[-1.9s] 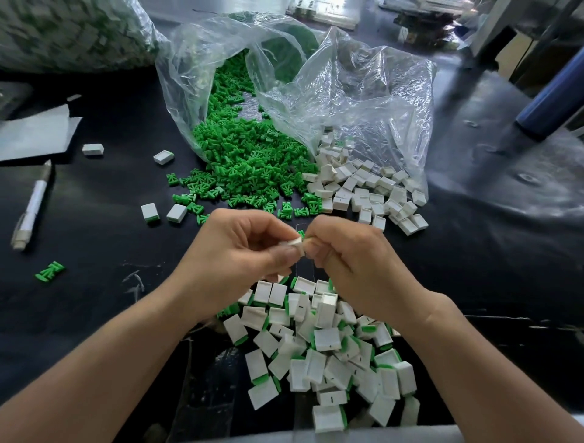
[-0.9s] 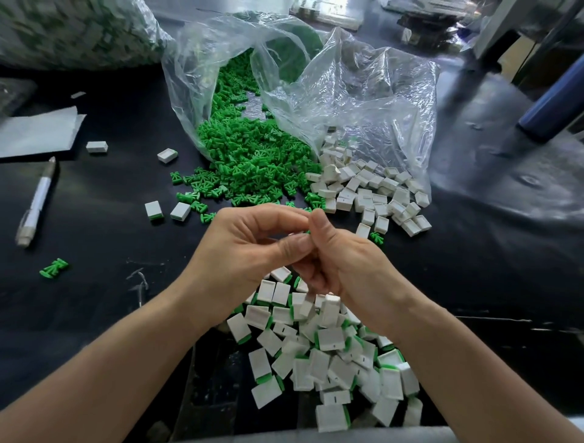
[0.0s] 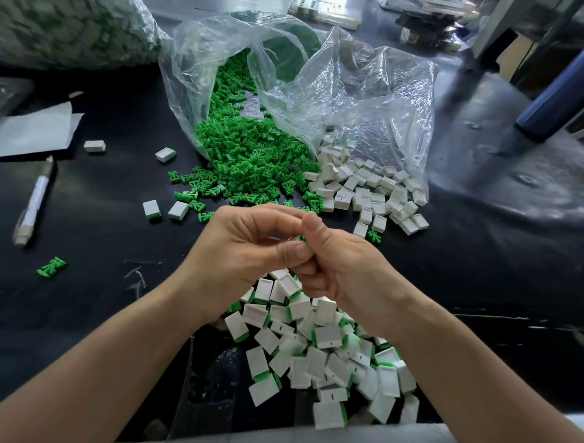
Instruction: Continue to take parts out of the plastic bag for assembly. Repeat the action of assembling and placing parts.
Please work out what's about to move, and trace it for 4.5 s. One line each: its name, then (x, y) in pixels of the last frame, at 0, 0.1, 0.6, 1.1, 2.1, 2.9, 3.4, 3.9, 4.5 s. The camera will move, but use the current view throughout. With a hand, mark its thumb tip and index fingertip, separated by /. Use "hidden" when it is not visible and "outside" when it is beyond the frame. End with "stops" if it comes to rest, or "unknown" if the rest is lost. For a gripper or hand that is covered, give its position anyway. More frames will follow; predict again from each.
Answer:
white plastic housing: hidden hidden hidden (303, 245) (303, 246) hidden hidden (297, 228) (319, 315)
green plastic clip: (302, 238) (302, 238) (303, 234) (302, 235) hidden hidden hidden (303, 216) hidden
left hand: (309, 255)/(321, 240) (309, 255)/(321, 240) (316, 250)/(324, 241) (314, 247)/(324, 229) (318, 259)/(332, 236) (308, 249)/(326, 232) (302, 250)/(321, 230) (298, 222)/(311, 218) (288, 213)/(293, 223)
right hand: (302, 221)/(268, 239) (300, 218)/(267, 237) (304, 212)/(266, 248) (305, 218)/(286, 262) (306, 249)/(288, 257) (293, 237)/(292, 263) (296, 233)/(288, 260) (322, 203)/(316, 228) (343, 208)/(336, 195)

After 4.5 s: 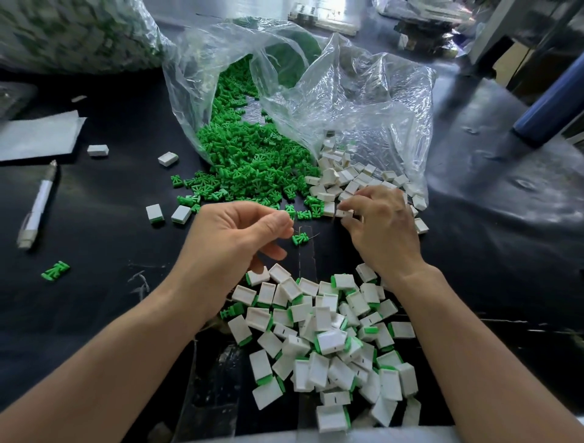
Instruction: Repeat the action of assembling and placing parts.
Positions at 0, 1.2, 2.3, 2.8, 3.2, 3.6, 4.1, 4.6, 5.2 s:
white plastic housing: (345, 211) (287, 229) (291, 237) (293, 241) (292, 241) (295, 256) (299, 239) (305, 239) (307, 244)
green plastic clip: (300, 238) (304, 245) (303, 235) (304, 242) (304, 242) (305, 257) (312, 240) (320, 237) (313, 238)
left hand: (292, 218)/(296, 227) (289, 237)/(294, 225) (303, 246)/(298, 237) (303, 250)/(301, 245) (305, 249)/(306, 250) (300, 263)/(305, 270) (311, 251)/(314, 248) (316, 253)/(326, 239) (315, 242)/(325, 231)
right hand: (344, 212)/(337, 200) (301, 241)/(297, 235) (302, 231)/(306, 226) (302, 237)/(305, 253) (305, 239)/(308, 256) (307, 253)/(312, 264) (308, 223)/(311, 257) (322, 207)/(290, 259) (313, 221)/(282, 268)

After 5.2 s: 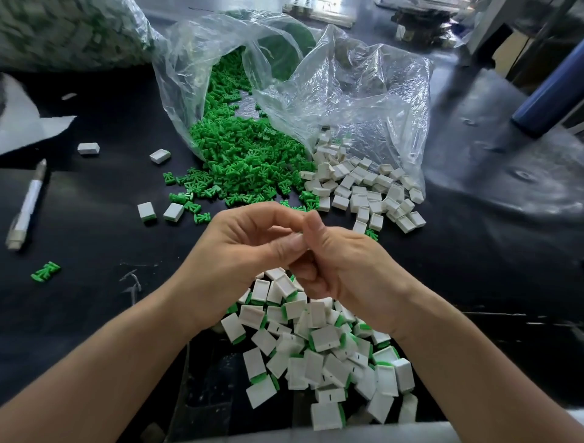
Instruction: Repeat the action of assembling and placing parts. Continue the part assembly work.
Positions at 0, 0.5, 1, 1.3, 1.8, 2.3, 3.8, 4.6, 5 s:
white plastic housing: (300, 240) (301, 244) hidden hidden hidden (301, 242) (298, 369) stops
green plastic clip: (306, 234) (300, 235) hidden hidden hidden (305, 229) (310, 366) stops
white plastic housing: hidden hidden hidden hidden hidden hidden (306, 226) (286, 234) (286, 235)
left hand: (308, 237)/(318, 226) (298, 239)/(312, 236) (302, 245)/(317, 240) (298, 243)/(317, 237) (295, 246)/(316, 241) (312, 238)/(318, 236) (304, 242)/(306, 204) (292, 238)/(298, 222) (295, 246)/(297, 225)
right hand: (305, 217)/(274, 264) (303, 213)/(279, 258) (300, 223)/(280, 261) (294, 222)/(262, 242) (293, 223)/(259, 231) (311, 201)/(299, 275) (299, 215)/(309, 214) (312, 220)/(313, 205) (316, 221)/(326, 217)

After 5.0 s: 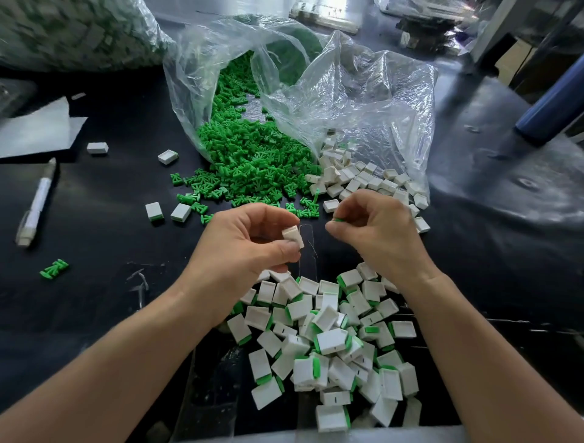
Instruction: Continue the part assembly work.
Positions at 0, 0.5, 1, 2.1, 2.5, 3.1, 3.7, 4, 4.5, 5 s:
white plastic housing: (293, 237) (296, 239) (297, 242) (295, 244) (293, 234) (293, 244) (307, 238) (307, 240) (307, 243) (307, 251)
green plastic clip: (338, 220) (311, 226) (306, 239) (305, 243) (306, 234) (304, 242) (318, 237) (314, 236) (308, 234) (308, 242)
left hand: (302, 249)/(304, 228) (305, 254)/(307, 234) (306, 247)/(312, 235) (304, 252)/(313, 238) (308, 243)/(309, 228) (312, 253)/(312, 244) (315, 249)/(326, 242) (315, 248)/(329, 237) (311, 241)/(324, 231) (312, 250)/(329, 239)
right hand: (321, 224)/(332, 221) (312, 227)/(310, 215) (306, 240)/(302, 232) (305, 242)/(304, 241) (305, 230)/(307, 249) (307, 239)/(310, 257) (321, 209)/(292, 269) (311, 221)/(281, 265) (309, 221)/(290, 263) (311, 223)/(300, 275)

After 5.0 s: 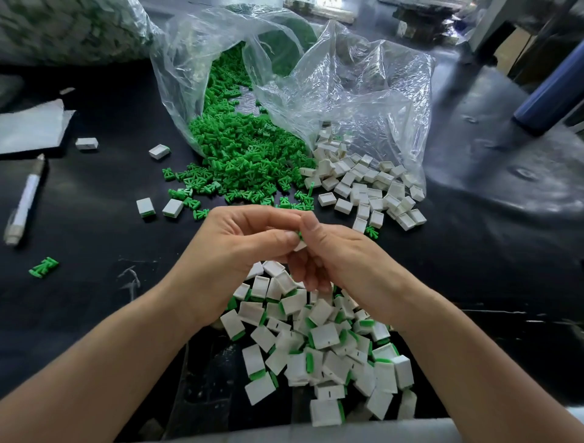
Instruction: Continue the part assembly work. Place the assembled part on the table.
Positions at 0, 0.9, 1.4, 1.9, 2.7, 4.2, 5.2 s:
white plastic housing: (300, 245) (298, 243) (297, 242) (297, 251) (294, 318) stops
white plastic housing: hidden hidden hidden hidden (322, 199) (278, 229) (287, 232)
green plastic clip: hidden hidden hidden hidden hidden (316, 217) (297, 229)
left hand: (304, 244)/(322, 233) (296, 244)/(316, 235) (305, 244)/(319, 233) (307, 239)/(313, 238) (291, 223)/(296, 214) (289, 234)/(297, 213) (300, 238)/(303, 229)
right hand: (303, 216)/(292, 270) (293, 222)/(272, 244) (298, 210)/(270, 250) (342, 185)/(337, 215) (316, 198)/(313, 186) (312, 215)/(309, 207) (294, 229)/(291, 224)

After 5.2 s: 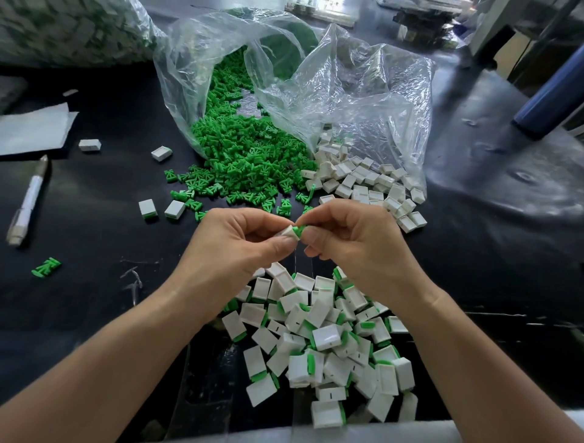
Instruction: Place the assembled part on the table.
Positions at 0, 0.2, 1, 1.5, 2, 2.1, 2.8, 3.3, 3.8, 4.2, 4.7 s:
white plastic housing: (288, 234) (287, 230) (292, 253) (299, 232) (306, 242) (301, 241) (304, 252) (303, 249) (301, 246) (301, 238) (268, 313)
green plastic clip: (298, 231) (299, 227) (301, 251) (309, 232) (304, 231) (299, 231) hidden hidden hidden (306, 226) (256, 308)
left hand: (301, 240)/(305, 231) (299, 239)/(303, 228) (309, 265)/(307, 260) (307, 249)/(315, 243) (311, 239)/(319, 229) (305, 238)/(323, 229) (309, 245)/(329, 236) (302, 247)/(321, 240) (301, 240)/(322, 238) (302, 236)/(315, 228) (292, 212)/(308, 230)
right hand: (296, 231)/(293, 226) (296, 228)/(297, 244) (298, 252)/(313, 265) (311, 209)/(273, 256) (307, 214)/(277, 261) (304, 218)/(279, 258) (304, 224)/(276, 253) (288, 220)/(265, 237) (301, 208)/(255, 251) (328, 186)/(306, 246) (355, 194)/(350, 193)

